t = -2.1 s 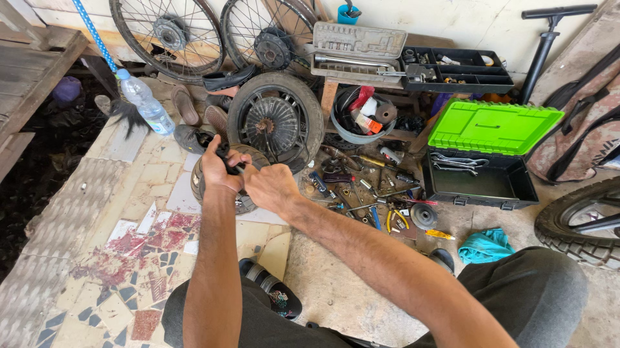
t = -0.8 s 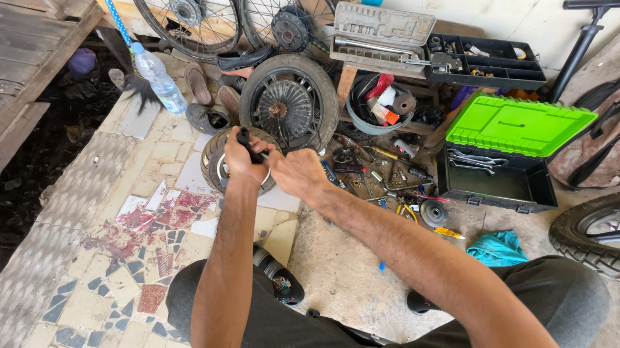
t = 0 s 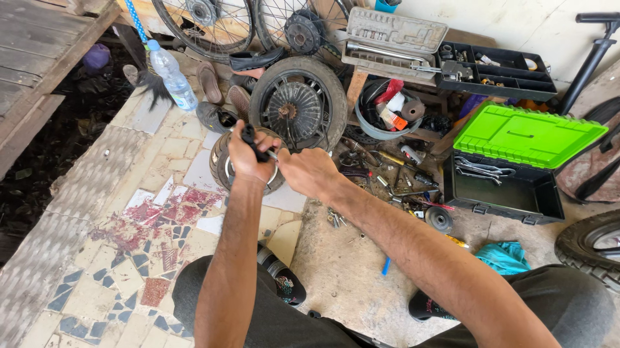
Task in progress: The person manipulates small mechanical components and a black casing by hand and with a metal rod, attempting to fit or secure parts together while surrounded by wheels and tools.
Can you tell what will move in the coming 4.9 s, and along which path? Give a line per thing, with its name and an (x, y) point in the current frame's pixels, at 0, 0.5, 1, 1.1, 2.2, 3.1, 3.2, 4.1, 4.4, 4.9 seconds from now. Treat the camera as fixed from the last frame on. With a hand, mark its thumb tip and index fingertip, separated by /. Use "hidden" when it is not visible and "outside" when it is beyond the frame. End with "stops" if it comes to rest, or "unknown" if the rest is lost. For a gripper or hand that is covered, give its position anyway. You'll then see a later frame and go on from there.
black caliper casing: (255, 143) (238, 133) (210, 130) (222, 123) hidden hidden hidden hidden hidden hidden
L-shaped metal rod: (273, 155) (266, 151) (270, 160) (288, 161) (370, 167) (430, 149) (434, 148) (407, 152) (385, 138) (400, 147)
left hand: (238, 123)/(248, 138) (220, 111)/(230, 128) (180, 116)/(199, 125) (193, 103)/(213, 113) (356, 146)/(344, 154) (403, 164)/(435, 136) (408, 162)/(435, 137) (392, 145)/(397, 137) (400, 161)/(412, 146) (375, 135)/(393, 119)
right hand: (285, 166)/(294, 162) (271, 153)/(287, 171) (294, 170)/(306, 183) (316, 184)/(322, 188) (388, 180)/(383, 186) (429, 158)/(427, 163) (426, 159)/(425, 164) (412, 167)/(409, 172) (407, 166)/(405, 169) (412, 163)/(407, 168)

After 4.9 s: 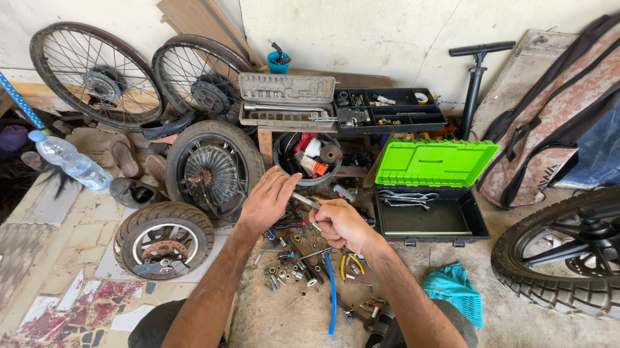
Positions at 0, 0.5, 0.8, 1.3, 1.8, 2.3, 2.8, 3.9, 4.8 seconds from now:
black caliper casing: hidden hidden hidden (274, 171) (309, 215) hidden hidden (295, 199) (306, 194)
L-shaped metal rod: (305, 200) (309, 201) (298, 192) (303, 198) (313, 218) (301, 213) (314, 219) (289, 169) (305, 186)
left hand: (285, 190)/(296, 173) (303, 201)/(314, 177) (276, 179)/(282, 158) (262, 156)/(256, 144) (310, 225)/(316, 200) (283, 197)/(284, 191) (312, 217)/(311, 203) (297, 177)/(298, 172) (313, 195)/(300, 178)
right hand: (319, 214)/(315, 220) (314, 212)/(310, 217) (318, 210)/(314, 216) (321, 211)/(321, 218) (309, 225)/(313, 225) (310, 220)/(319, 224) (308, 224)/(309, 220) (305, 211)/(307, 207) (318, 205)/(308, 181)

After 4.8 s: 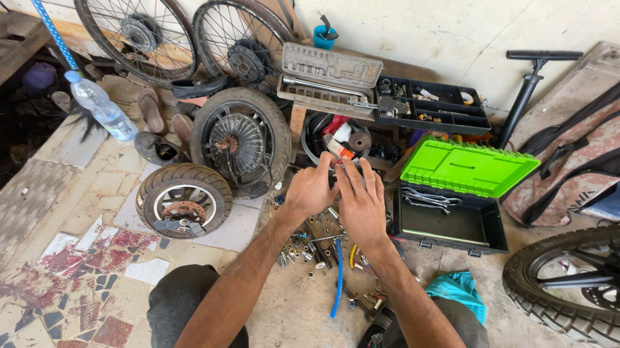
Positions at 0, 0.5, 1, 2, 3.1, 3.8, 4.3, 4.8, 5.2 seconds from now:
black caliper casing: (332, 178) hidden hidden (287, 153) (302, 187) (308, 188) (308, 192) (306, 182) (306, 191)
L-shaped metal rod: (333, 170) (343, 182) (339, 177) (331, 167) (325, 180) stops
left hand: (339, 181)/(328, 161) (328, 189)/(329, 166) (332, 193)/(339, 173) (313, 164)/(296, 143) (304, 145)/(326, 162) (325, 162)/(326, 179) (293, 140)/(314, 167) (313, 152)/(300, 171) (313, 151)/(309, 171)
right hand: (345, 192)/(339, 166) (365, 183)/(354, 174) (342, 200)/(334, 189) (362, 176)/(364, 168) (336, 192)/(334, 189) (338, 198)/(341, 193) (338, 193)/(335, 187) (330, 195)/(334, 186) (331, 194)/(335, 188)

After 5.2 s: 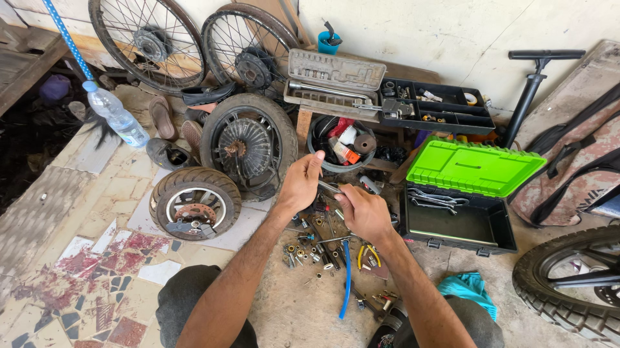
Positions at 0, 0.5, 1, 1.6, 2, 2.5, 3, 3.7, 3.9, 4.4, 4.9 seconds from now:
black caliper casing: (313, 194) (313, 206) (318, 206) (324, 206) (328, 207) (327, 212) hidden hidden hidden (357, 207) (329, 197)
L-shaped metal rod: (329, 188) (334, 194) (323, 202) (338, 187) (341, 193) (334, 196) (325, 199) (364, 190) (373, 179) (368, 180) (336, 190)
left hand: (319, 155)/(315, 174) (335, 176)/(335, 190) (319, 155)/(312, 158) (333, 163)/(332, 170) (337, 173)/(345, 186) (347, 181)/(353, 195) (313, 154)/(306, 157) (340, 191)/(334, 191) (348, 211)/(347, 203) (360, 204)/(357, 192) (322, 165)/(325, 161)
right hand: (337, 196)/(341, 191) (336, 202)/(347, 205) (314, 217)/(320, 216) (343, 193)/(347, 192) (343, 196)/(355, 193) (344, 197)/(347, 199) (322, 221)/(328, 196) (395, 180)/(358, 192) (370, 185)/(360, 186) (367, 176)/(371, 176) (341, 193)/(333, 195)

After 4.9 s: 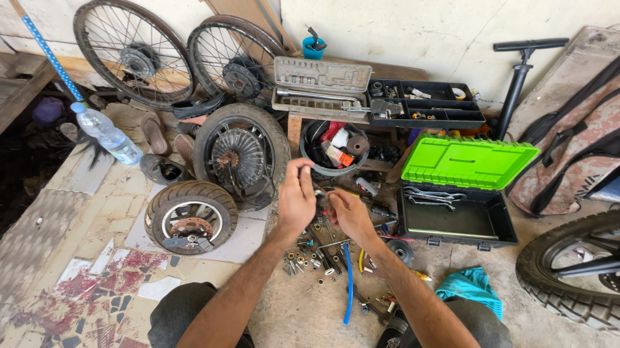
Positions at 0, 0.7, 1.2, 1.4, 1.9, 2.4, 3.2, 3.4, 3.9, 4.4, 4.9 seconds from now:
black caliper casing: (319, 201) (303, 188) (316, 193) (314, 192) (324, 192) (316, 197) (315, 195) (320, 193) (341, 185) (384, 169) (389, 141)
L-shaped metal rod: (327, 193) (330, 184) (319, 181) (322, 196) (332, 186) (334, 195) (371, 174) (377, 174) (379, 188) (395, 146) (408, 113)
left hand: (309, 170)/(312, 165) (279, 162)/(299, 170) (324, 174)/(327, 180) (318, 168)/(319, 176) (328, 186)/(321, 181) (322, 196)/(316, 191) (335, 197)/(333, 182) (335, 184)/(340, 180) (363, 181)/(361, 189) (376, 144)/(377, 145) (380, 135)/(376, 127)
right hand: (332, 197)/(324, 199) (339, 200)/(336, 195) (331, 199)/(333, 209) (327, 201)/(331, 214) (337, 203)/(342, 182) (349, 200)/(352, 197) (419, 176)/(410, 187) (419, 176)/(408, 186) (397, 196)/(396, 204) (393, 165)/(388, 169) (399, 133)/(402, 141)

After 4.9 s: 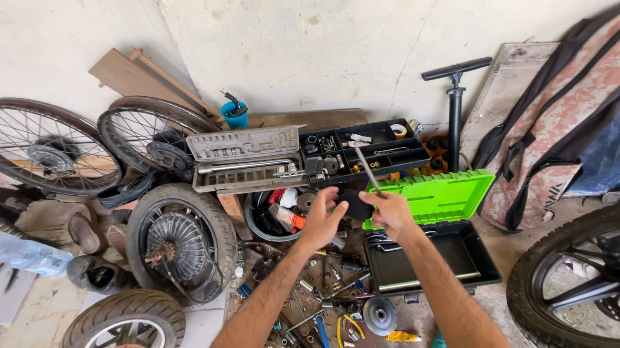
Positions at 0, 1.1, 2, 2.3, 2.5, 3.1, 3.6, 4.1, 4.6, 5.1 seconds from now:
black caliper casing: (355, 204) (365, 181) stops
L-shaped metal rod: (368, 170) (370, 152) (377, 195) (385, 211) (390, 233) (398, 263) (426, 281) (441, 286) (427, 276) (414, 273)
black caliper casing: (317, 168) (333, 176) (336, 195) (338, 208) (342, 224) (359, 267) (405, 303) (431, 321) (427, 326) (418, 321)
left hand: (342, 201)/(337, 189) (331, 194)/(331, 170) (343, 203)/(338, 169) (342, 211)/(338, 179) (340, 225)/(339, 193) (345, 249)/(343, 216) (374, 271)/(386, 239) (398, 283)/(406, 249) (398, 281)/(407, 250) (389, 280)/(398, 249)
right hand: (363, 194)/(369, 202) (377, 163)/(379, 166) (405, 214)/(407, 210) (412, 227)/(416, 220) (417, 243)/(424, 231) (434, 288)/(439, 273) (458, 300)/(463, 286) (453, 279)/(461, 270) (437, 284)/(457, 283) (409, 280)/(424, 272)

